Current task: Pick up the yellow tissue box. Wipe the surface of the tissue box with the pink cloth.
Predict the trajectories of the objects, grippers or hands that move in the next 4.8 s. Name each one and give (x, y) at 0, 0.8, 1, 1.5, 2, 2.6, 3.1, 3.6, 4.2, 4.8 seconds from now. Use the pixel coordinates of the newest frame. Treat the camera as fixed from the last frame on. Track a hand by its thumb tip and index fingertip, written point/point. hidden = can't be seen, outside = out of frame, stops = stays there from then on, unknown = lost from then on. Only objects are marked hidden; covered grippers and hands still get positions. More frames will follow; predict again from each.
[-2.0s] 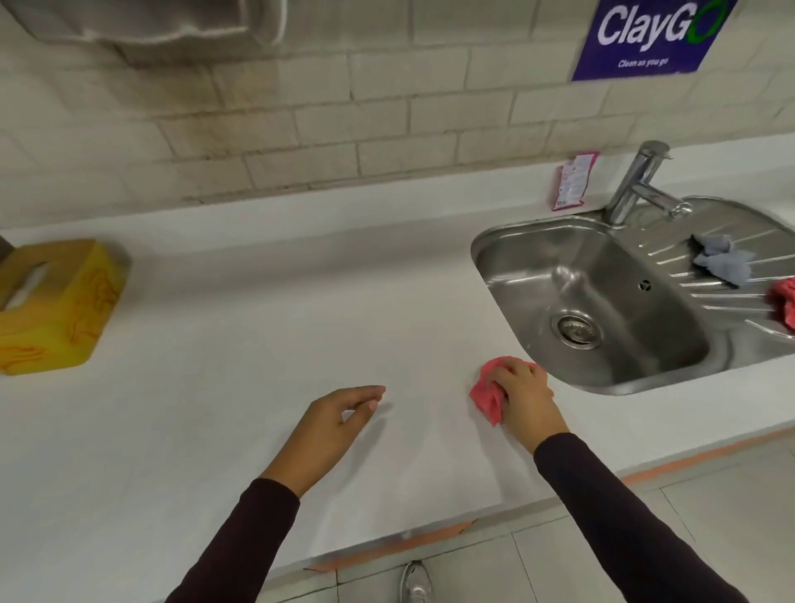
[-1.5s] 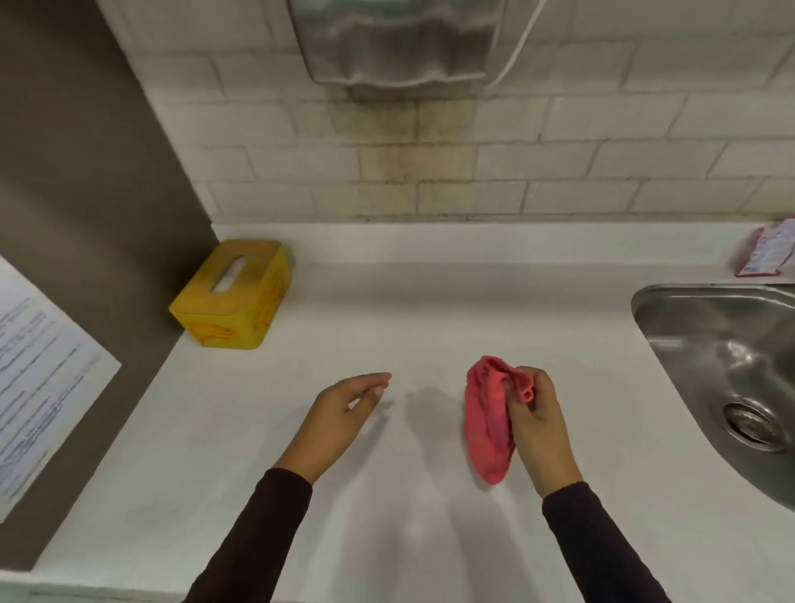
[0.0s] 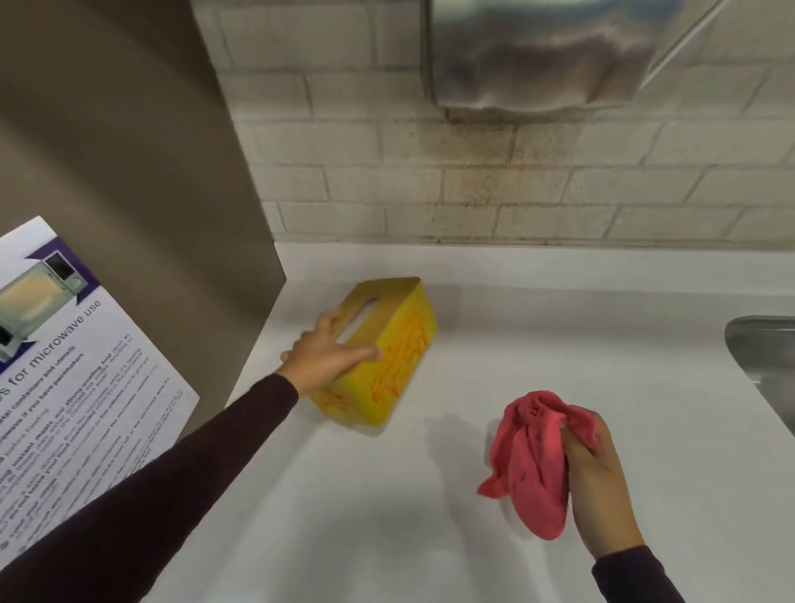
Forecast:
pink cloth: (534, 460) (592, 484) (585, 486) (567, 485) (566, 481) (570, 478) (566, 478) (559, 478) (552, 466) (544, 458)
yellow tissue box: (376, 352) (480, 478) (476, 475) (474, 475) (470, 472) (471, 466) stops
left hand: (383, 351)/(342, 313) (465, 474)/(479, 418) (464, 462)/(460, 394) (460, 467)/(458, 394) (449, 457)/(459, 398) (450, 457)/(444, 391) (449, 462)/(441, 394) (451, 463)/(437, 392) stops
right hand: (554, 421)/(545, 409) (586, 494)/(596, 480) (561, 489)/(583, 478) (540, 499)/(551, 463) (536, 518)/(532, 466) (540, 507)/(552, 460) (532, 505)/(553, 444) (533, 504)/(540, 467) (531, 469)/(539, 427) (525, 460)/(525, 418)

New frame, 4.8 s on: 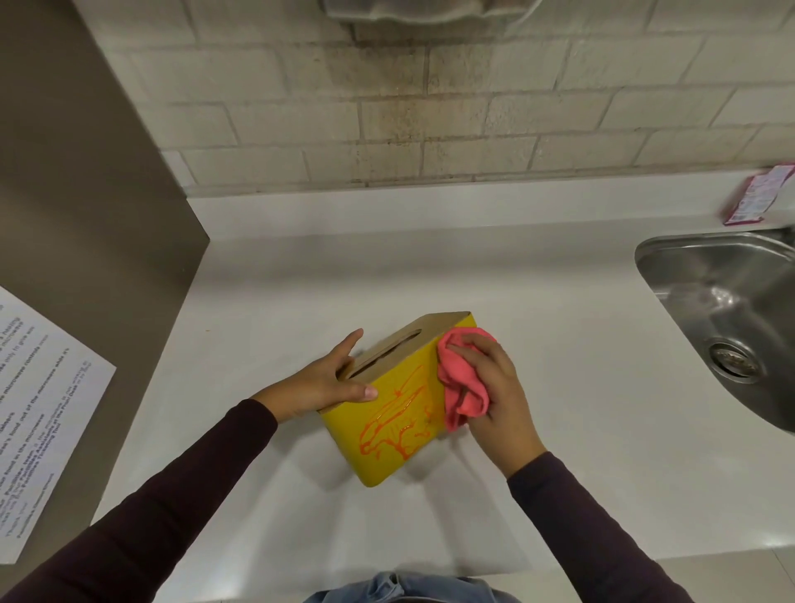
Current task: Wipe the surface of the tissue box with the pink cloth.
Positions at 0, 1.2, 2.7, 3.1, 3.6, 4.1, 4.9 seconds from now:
pink cloth: (462, 375) (439, 394) (426, 401) (434, 398) (440, 405) (431, 412) (403, 445)
yellow tissue box: (400, 395) (400, 388) (401, 386) (400, 386) (403, 391) (403, 387) (410, 381)
right hand: (446, 380)/(443, 341) (419, 411)/(413, 372) (392, 419)/(390, 380) (413, 404)/(407, 365) (425, 409)/(420, 374) (413, 423)/(408, 385) (374, 476)/(363, 437)

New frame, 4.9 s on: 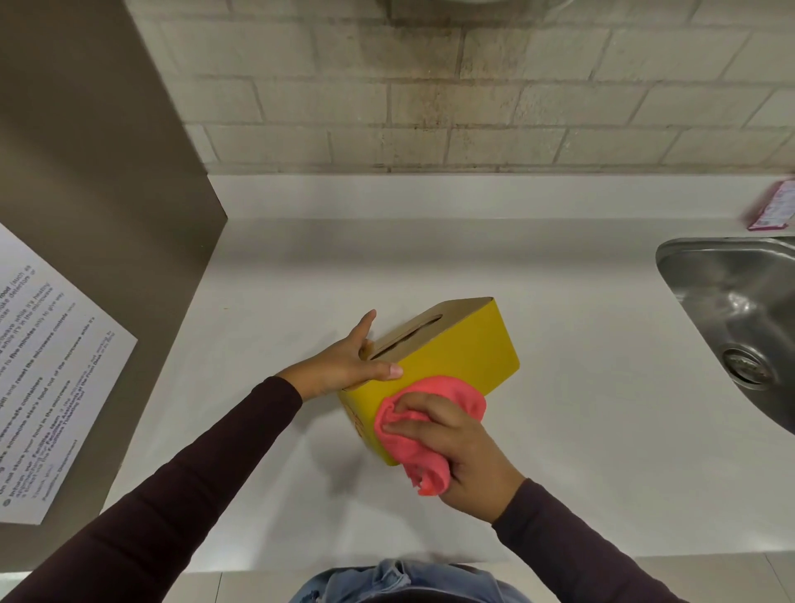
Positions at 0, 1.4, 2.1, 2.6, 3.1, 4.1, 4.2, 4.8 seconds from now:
pink cloth: (425, 429) (509, 442) (502, 465) (508, 424) (462, 436) (461, 466) (453, 468) (479, 331)
yellow tissue box: (431, 367) (421, 374) (425, 377) (411, 348) (411, 343) (408, 346) (415, 335) (384, 341)
left hand: (404, 371)/(378, 311) (391, 362)/(368, 312) (398, 364)/(373, 312) (400, 321)/(404, 332) (409, 340)/(365, 312) (417, 292)/(415, 289) (407, 288)/(407, 296) (353, 298)/(371, 292)
right hand: (396, 458)/(386, 419) (545, 395)/(528, 398) (502, 439)/(510, 400) (523, 426)/(503, 385) (473, 439)/(449, 415) (462, 444)/(430, 387) (451, 447)/(414, 385) (495, 324)/(469, 296)

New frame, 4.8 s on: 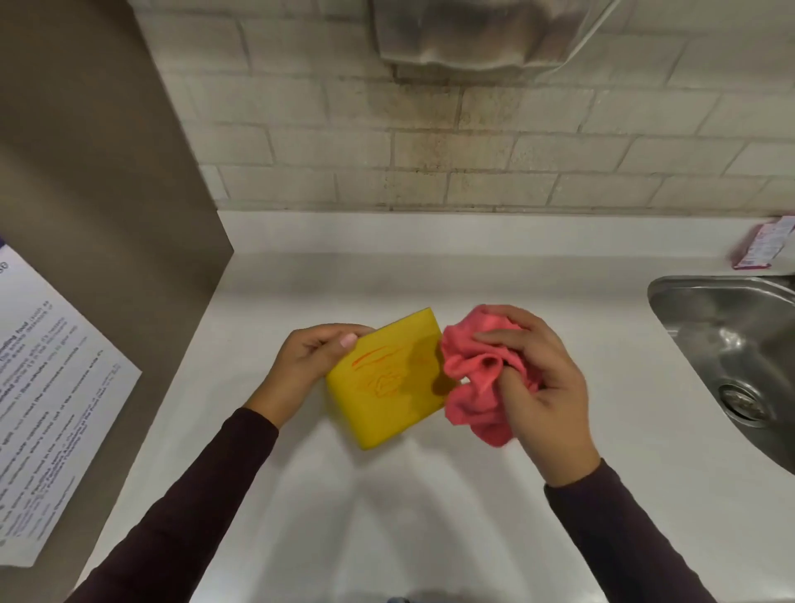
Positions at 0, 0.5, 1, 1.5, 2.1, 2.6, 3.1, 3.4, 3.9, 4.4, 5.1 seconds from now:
pink cloth: (481, 370) (417, 357) (393, 361) (383, 372) (419, 369) (405, 370) (338, 373) (366, 379) (363, 343) (447, 467) (346, 513)
yellow tissue box: (388, 378) (369, 364) (365, 364) (364, 363) (369, 359) (364, 358) (386, 338) (369, 344) (361, 349) (358, 353) (294, 400)
left hand: (358, 337)/(375, 330) (343, 318)/(368, 314) (342, 318)/(368, 319) (343, 317)/(369, 318) (339, 314)/(364, 322) (339, 312)/(364, 319) (341, 309)/(368, 312) (333, 305)/(361, 305) (339, 310)/(366, 304) (310, 320)/(342, 308) (272, 359)/(281, 348)
right hand: (495, 363)/(470, 337) (419, 355)/(403, 317) (391, 358)/(374, 325) (383, 377)/(368, 341) (418, 367)/(405, 338) (405, 366)/(394, 338) (334, 377)/(331, 327) (373, 395)/(358, 367) (365, 354)/(349, 330) (439, 415)/(411, 399) (337, 481)/(299, 470)

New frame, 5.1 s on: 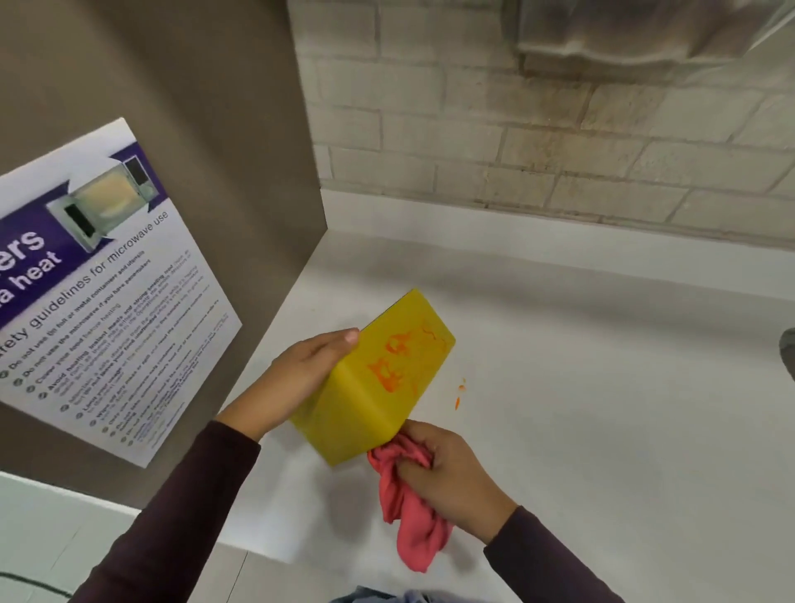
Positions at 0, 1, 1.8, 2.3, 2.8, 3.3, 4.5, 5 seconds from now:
pink cloth: (409, 497) (448, 368) (449, 390) (447, 391) (439, 391) (425, 400) (416, 396) (407, 400)
yellow tissue box: (375, 378) (387, 403) (395, 401) stops
left hand: (364, 335)/(368, 326) (343, 374)/(368, 365) (344, 373)/(370, 363) (347, 374)/(373, 362) (351, 377)/(375, 366) (352, 380)/(376, 368) (348, 374)/(374, 365) (341, 371)/(370, 363)
right hand: (403, 464)/(370, 445) (451, 373)/(443, 340) (461, 397)/(438, 369) (462, 397)/(437, 374) (456, 397)/(430, 371) (439, 405)/(413, 381) (431, 400)/(408, 362) (421, 396)/(398, 369)

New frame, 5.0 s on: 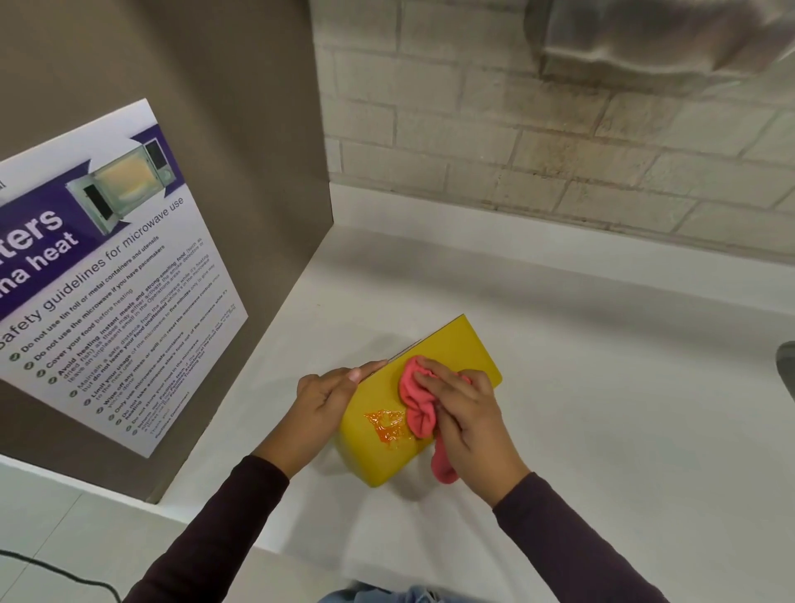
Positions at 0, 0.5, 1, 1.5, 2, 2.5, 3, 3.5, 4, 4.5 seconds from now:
pink cloth: (421, 400) (375, 425) (458, 400) (394, 404) (404, 459) (502, 454) (542, 491) (521, 505) (504, 354) (426, 380)
yellow tissue box: (407, 398) (429, 382) (413, 399) (420, 385) (414, 391) (413, 394) (419, 395) (422, 397) (414, 404) (406, 399)
right hand: (435, 397)/(412, 368) (359, 453)/(353, 417) (460, 412)/(443, 398) (390, 422)/(379, 401) (410, 477)/(393, 468) (522, 436)/(533, 435) (525, 479)/(510, 460) (511, 508)/(539, 458) (496, 366)/(526, 341) (416, 399)/(420, 347)

